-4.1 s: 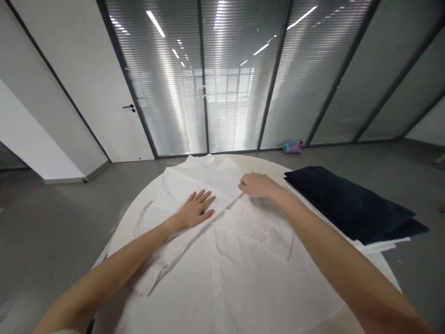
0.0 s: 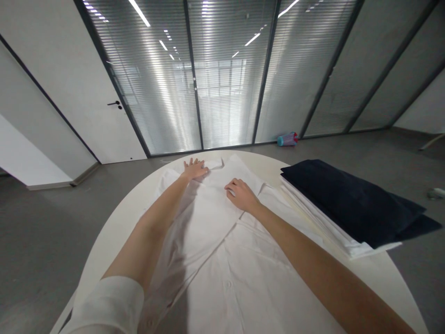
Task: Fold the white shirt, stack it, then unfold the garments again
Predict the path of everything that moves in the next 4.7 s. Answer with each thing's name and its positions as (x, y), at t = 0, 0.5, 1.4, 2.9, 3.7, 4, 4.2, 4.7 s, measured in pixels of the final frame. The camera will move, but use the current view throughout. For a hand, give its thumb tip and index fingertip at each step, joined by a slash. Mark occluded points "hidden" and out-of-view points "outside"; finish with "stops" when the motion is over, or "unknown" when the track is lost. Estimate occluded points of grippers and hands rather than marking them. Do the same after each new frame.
white button-up shirt: (220, 241) (220, 239) (220, 238) (218, 250) (206, 237) (206, 238) (212, 249) (210, 259)
left hand: (208, 169)/(205, 161) (223, 167)/(220, 160) (212, 193)/(213, 189) (243, 249)/(250, 240) unknown
right hand: (228, 192)/(225, 191) (228, 191)/(225, 191) (228, 192)/(224, 191) (229, 193)/(224, 190) (255, 183)/(255, 179) (262, 171)/(258, 170) (256, 174)/(254, 171) (251, 176)/(253, 172)

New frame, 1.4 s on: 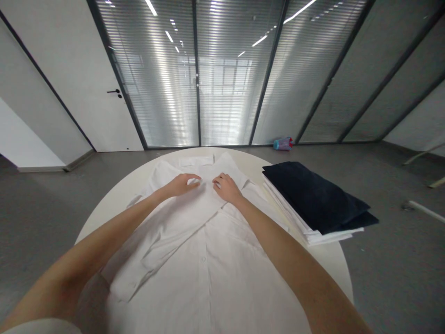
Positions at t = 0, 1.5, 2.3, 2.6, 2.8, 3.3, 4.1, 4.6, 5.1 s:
white button-up shirt: (204, 225) (200, 232) (191, 223) (191, 223) (193, 230) (191, 239) (177, 244) (183, 241) (170, 248)
left hand: (200, 183)/(202, 180) (218, 229)/(225, 222) unknown
right hand: (216, 184)/(213, 183) (216, 186)/(213, 183) (239, 178)/(240, 174) (245, 166)/(244, 166) (241, 169)/(240, 167) (238, 171)/(240, 168) (219, 167)/(223, 164) (206, 167)/(208, 167) (200, 168)/(204, 168)

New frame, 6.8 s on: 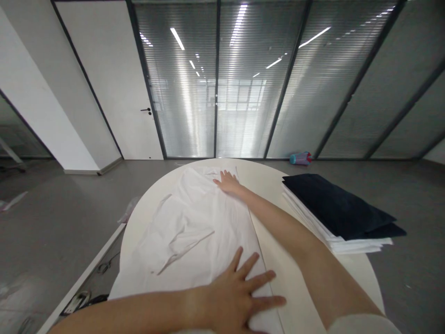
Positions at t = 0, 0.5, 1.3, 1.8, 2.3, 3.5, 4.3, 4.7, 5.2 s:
white button-up shirt: (207, 232) (212, 230) (208, 220) (208, 222) (220, 222) (231, 223) (231, 223) (231, 221) (236, 217)
left hand: outside/(285, 302) (221, 219)/(231, 216) (177, 194)/(171, 193) (176, 191)/(172, 190) (192, 175)/(189, 174) (217, 176)/(216, 175) (218, 170)/(217, 175) (221, 171)/(219, 170) (234, 214)/(241, 206)
right hand: (214, 180)/(221, 172) (216, 211)/(214, 205) (119, 315)/(120, 314) (112, 301)/(123, 304) (189, 293)/(203, 301) (252, 299)/(259, 306) (249, 315)/(249, 311) (248, 319)/(263, 322) (257, 327)/(263, 320)

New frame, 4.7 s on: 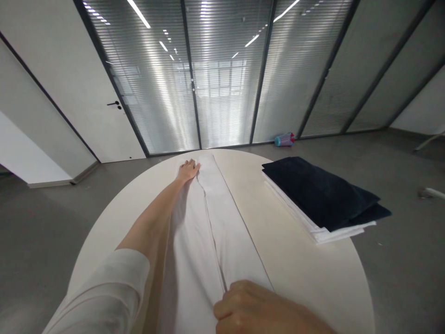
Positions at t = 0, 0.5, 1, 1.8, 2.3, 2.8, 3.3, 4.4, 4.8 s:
white button-up shirt: (209, 223) (209, 221) (200, 225) (193, 211) (191, 205) (192, 206) stops
left hand: (199, 165)/(197, 165) (208, 216)/(217, 205) outside/(256, 333) (206, 311)/(213, 283) (196, 270)/(197, 267) (199, 282)/(201, 276) (160, 276)/(177, 247) (166, 234)/(155, 209) (167, 244)/(163, 217)
right hand: outside outside (210, 281)/(202, 247) (210, 237)/(205, 223) (236, 300)/(204, 264) (245, 274)/(223, 246) (231, 220)/(235, 226) (234, 217)/(235, 206) (233, 221)/(234, 207)

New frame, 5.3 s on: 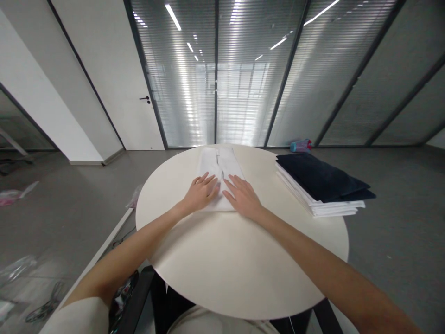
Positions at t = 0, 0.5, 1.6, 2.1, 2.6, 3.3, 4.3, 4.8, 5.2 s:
white button-up shirt: (221, 178) (222, 183) (226, 208) (227, 212) (227, 202) (228, 205) stops
left hand: (216, 189)/(218, 181) (219, 204)/(219, 189) (210, 161)/(216, 157) (215, 161)/(215, 157) (213, 165)/(214, 159) (230, 199)/(237, 192) (226, 195)/(237, 188) (230, 187)/(237, 177) unknown
right hand: (225, 192)/(225, 181) (228, 206)/(230, 191) (234, 159)/(229, 153) (233, 160)/(232, 155) (239, 163)/(235, 160) (239, 178)/(237, 174) (245, 176)/(243, 172) (247, 172)/(239, 171) (249, 195)/(244, 194)

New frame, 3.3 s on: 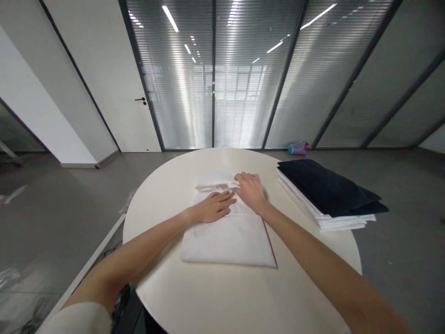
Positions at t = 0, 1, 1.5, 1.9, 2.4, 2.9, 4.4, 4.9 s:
white button-up shirt: (227, 217) (228, 215) (229, 214) (229, 217) (228, 215) (227, 215) (227, 209) (231, 199)
left hand: (229, 211)/(237, 203) (225, 206)/(237, 198) (229, 196)/(236, 185) unknown
right hand: (239, 186)/(236, 182) (245, 185)/(242, 180) (247, 181)/(239, 179) (250, 205)/(244, 204) (246, 206)/(240, 204) (219, 186)/(220, 177) (242, 206)/(240, 185) (246, 198)/(247, 188)

